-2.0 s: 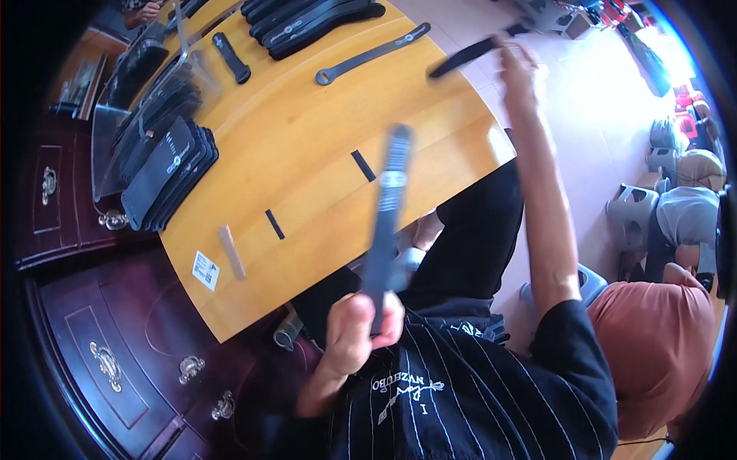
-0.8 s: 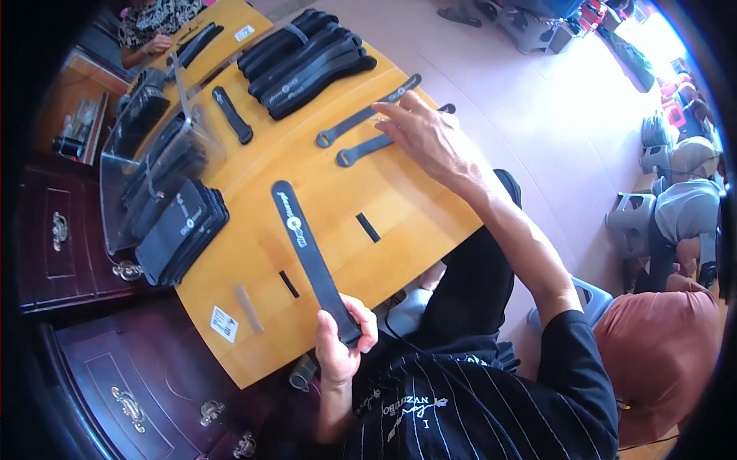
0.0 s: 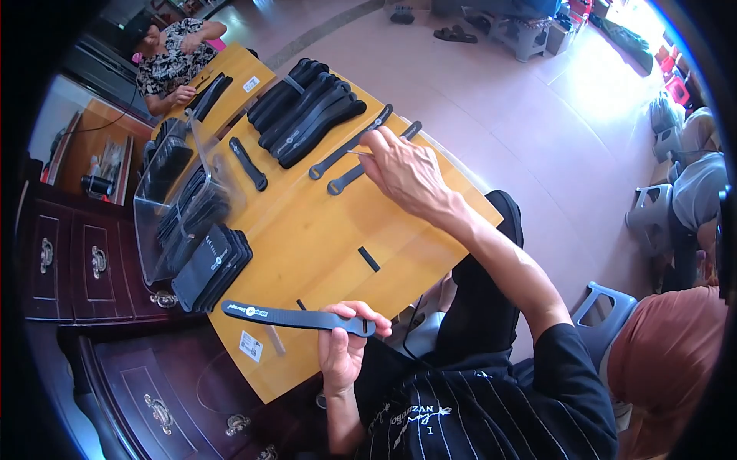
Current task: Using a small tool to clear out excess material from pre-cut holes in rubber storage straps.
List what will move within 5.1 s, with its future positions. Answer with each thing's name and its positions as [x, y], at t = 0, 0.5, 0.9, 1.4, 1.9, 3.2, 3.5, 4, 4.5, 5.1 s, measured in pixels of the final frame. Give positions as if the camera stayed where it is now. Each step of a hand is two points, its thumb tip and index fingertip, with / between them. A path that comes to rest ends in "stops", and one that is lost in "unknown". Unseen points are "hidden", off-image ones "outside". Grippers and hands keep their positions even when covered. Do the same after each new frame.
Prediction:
bundle of black storage straps: [297, 319] [304, 330] [309, 349] [310, 352] [332, 370] [333, 369] [306, 342] [314, 335] [343, 302] [368, 289]
small pointed metal tool: [364, 153] [370, 310] [357, 326] [362, 323] [360, 325] [364, 309] [365, 320] [376, 306] [351, 283] [451, 160]
black storage strap with logo: hidden hidden hidden hidden hidden hidden hidden hidden [361, 315] [374, 273]
left hand: [332, 331]/[351, 311] [336, 315]/[328, 293] [348, 325]/[330, 308] [352, 322]/[332, 309] [346, 323]/[322, 317] [359, 323]/[340, 318] [362, 324]/[341, 305] [388, 324]/[376, 298] [387, 336]/[400, 316] [361, 322]/[401, 350]
right hand: [363, 160]/[372, 152] [382, 317]/[380, 307] [370, 332]/[365, 320] [374, 330]/[368, 318] [370, 330]/[363, 323] [372, 312]/[361, 300] [382, 323]/[369, 311] [398, 307]/[380, 298] [377, 283]/[363, 278] [382, 281]/[366, 265]

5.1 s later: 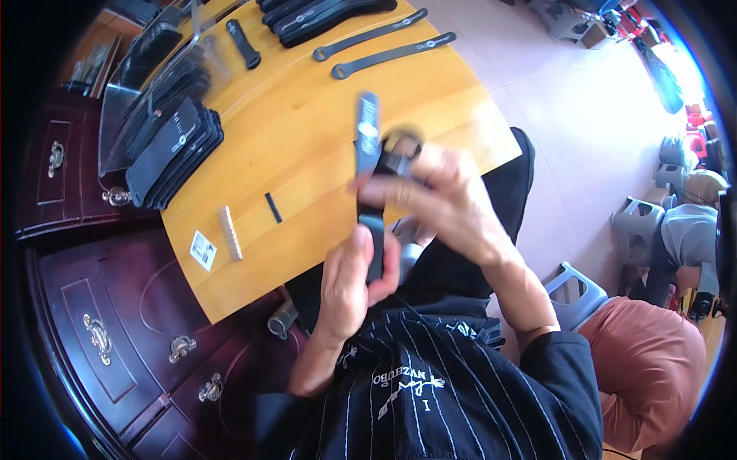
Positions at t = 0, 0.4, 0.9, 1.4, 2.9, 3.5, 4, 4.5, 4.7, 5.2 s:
bundle of black storage straps: [370, 190] [274, 195] [251, 236] [280, 238] [289, 239] [290, 253] [320, 286] [338, 279] [345, 273] [290, 262]
small pointed metal tool: [493, 78] [541, 53] [403, 91] [406, 108] [375, 222] [375, 223] [372, 217] [360, 200] [365, 203] [370, 207]
black storage strap with logo: [391, 163] [559, 53] [446, 71] [417, 83] stops
left hand: [355, 230]/[395, 277] [275, 256]/[345, 248] [321, 269]/[332, 217] [340, 250]/[345, 210] [355, 220]/[338, 197] [357, 223]/[334, 201] [352, 222]/[345, 207] [350, 214]/[348, 202] [353, 212]/[353, 201] [354, 226]/[333, 208]
right hand: [391, 181]/[375, 157] [531, 59]/[539, 61] [408, 97]/[419, 91] [397, 118]/[411, 83] [389, 235]/[385, 217] [389, 234]/[384, 220] [385, 228]/[379, 216] [374, 213]/[372, 200] stops

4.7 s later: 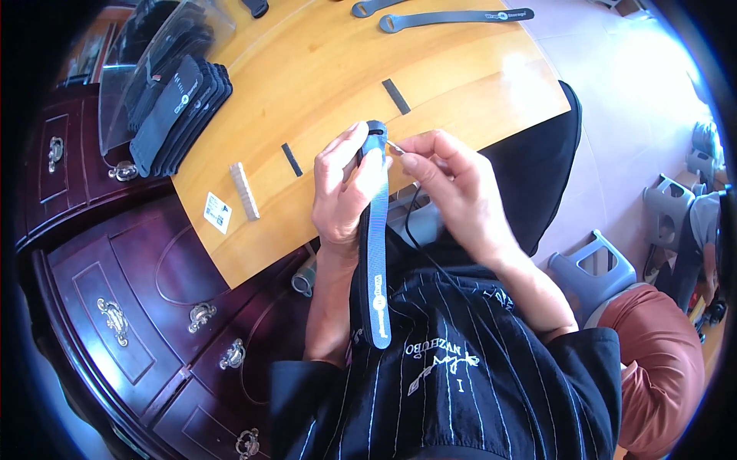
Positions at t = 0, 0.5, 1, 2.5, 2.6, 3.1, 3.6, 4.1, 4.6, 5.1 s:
bundle of black storage straps: [375, 230] [312, 219] [312, 200] [312, 158] [304, 163] [291, 193] [312, 222] [332, 257] [321, 195] [319, 200]
small pointed metal tool: [398, 151] [405, 155] [427, 148] [421, 187] [417, 186] [394, 189] [406, 192] [409, 187] [404, 183] [396, 175]
left hand: [384, 160]/[385, 148] [386, 177]/[362, 155] [417, 181]/[409, 162] [420, 191]/[401, 164] [417, 191]/[398, 164] [396, 194]/[368, 179] [404, 197]/[358, 168] [414, 200]/[357, 187] [411, 204]/[377, 176] [421, 204]/[391, 181]
right hand: [410, 158]/[402, 151] [416, 162]/[406, 146] [451, 154]/[440, 139] [441, 200]/[435, 184] [436, 200]/[433, 184] [415, 205]/[410, 183] [420, 204]/[413, 175] [426, 200]/[420, 181] [436, 194]/[419, 175] [435, 187]/[414, 161]

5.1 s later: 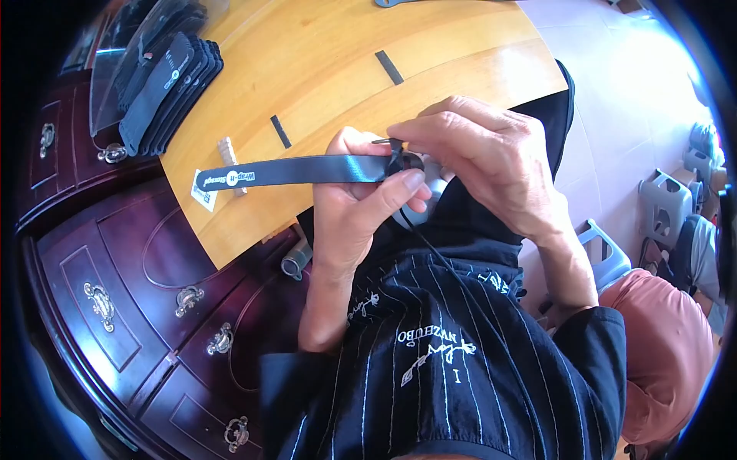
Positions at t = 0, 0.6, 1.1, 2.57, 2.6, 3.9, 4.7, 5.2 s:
bundle of black storage straps: [306, 169] [362, 162] [270, 125] [311, 134] [308, 135] [296, 161] [290, 178] [289, 177]
small pointed metal tool: [387, 141] [325, 76] [437, 112] [468, 36] [465, 34] [411, 152] [392, 153] [391, 159]
black storage strap with logo: hidden [371, 144] [289, 139] [511, 38] [512, 35] [483, 29] stops
left hand: [414, 174]/[382, 150] [433, 218]/[431, 201] [278, 154]/[330, 186] [343, 190]/[396, 159] [348, 191]/[395, 154] [363, 145]/[355, 115] [367, 153]/[340, 128] [362, 152]/[334, 126]
right hand: [428, 155]/[406, 126] [371, 106]/[349, 84] [423, 133]/[411, 84] [477, 45]/[488, 40] [472, 43]/[484, 38] [421, 165]/[422, 149] [414, 162]/[403, 157] [402, 175]/[407, 159]

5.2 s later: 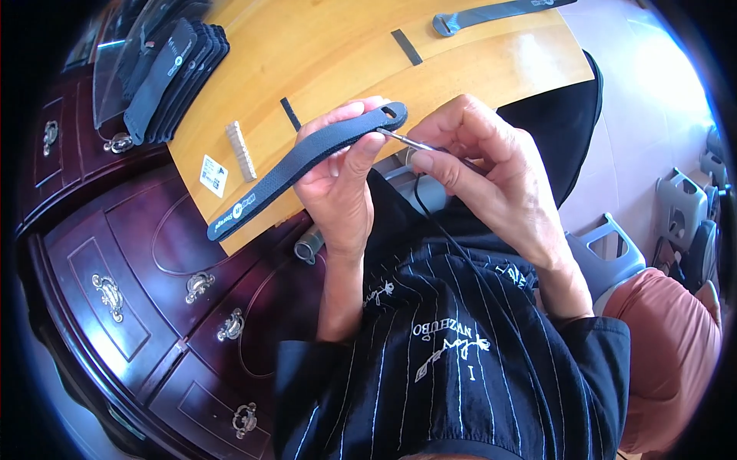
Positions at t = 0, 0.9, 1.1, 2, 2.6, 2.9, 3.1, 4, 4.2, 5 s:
bundle of black storage straps: [299, 161] [313, 198] [317, 198] [302, 155] [303, 162] [314, 181] [327, 195] [364, 206] [357, 201] [316, 200]
small pointed metal tool: [410, 143] [410, 138] [414, 132] [416, 131] [421, 133] [420, 131] [420, 129] [407, 131] [395, 116] [406, 128]
left hand: [378, 134]/[348, 107] [385, 136]/[351, 113] [389, 134]/[359, 111] [384, 127]/[361, 102] [390, 130]/[360, 103] [394, 130]/[366, 105] [393, 132]/[370, 108] [395, 123]/[374, 114] [383, 124]/[364, 114] [387, 152]/[360, 133]
right hand: [421, 160]/[427, 143] [430, 156]/[419, 139] [429, 153]/[418, 135] [432, 149]/[419, 123] [435, 148]/[424, 132] [436, 147]/[424, 133] [436, 148]/[423, 126] [428, 145]/[405, 131] [411, 135]/[401, 115] [422, 137]/[400, 104]

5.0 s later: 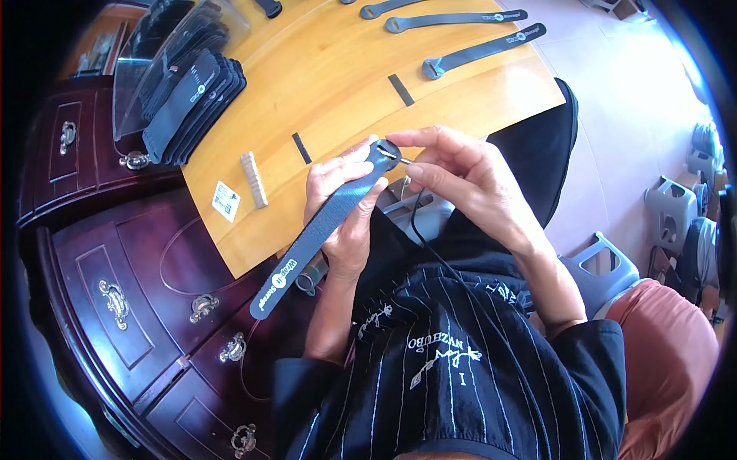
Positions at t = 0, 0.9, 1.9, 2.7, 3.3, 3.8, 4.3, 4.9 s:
bundle of black storage straps: [326, 221] [317, 189] [309, 189] [252, 202] [231, 219] [296, 201] [319, 141] [282, 61]
small pointed metal tool: [402, 160] [413, 160] [389, 171] [296, 211] [274, 232] [300, 207] hidden hidden
black storage strap with logo: hidden hidden hidden hidden [247, 241] [285, 195] hidden [629, 167]
left hand: [386, 180]/[364, 164] [383, 183]/[369, 163] [410, 198]/[393, 174] [324, 229]/[333, 212] [270, 245]/[297, 258] [274, 253]/[347, 261] [305, 216]/[337, 236] [268, 87]/[266, 81]
right hand: [415, 167]/[397, 139] [427, 166]/[412, 152] [423, 181]/[406, 165] [334, 209]/[305, 199] [301, 231]/[266, 219] [302, 241]/[265, 207] unknown

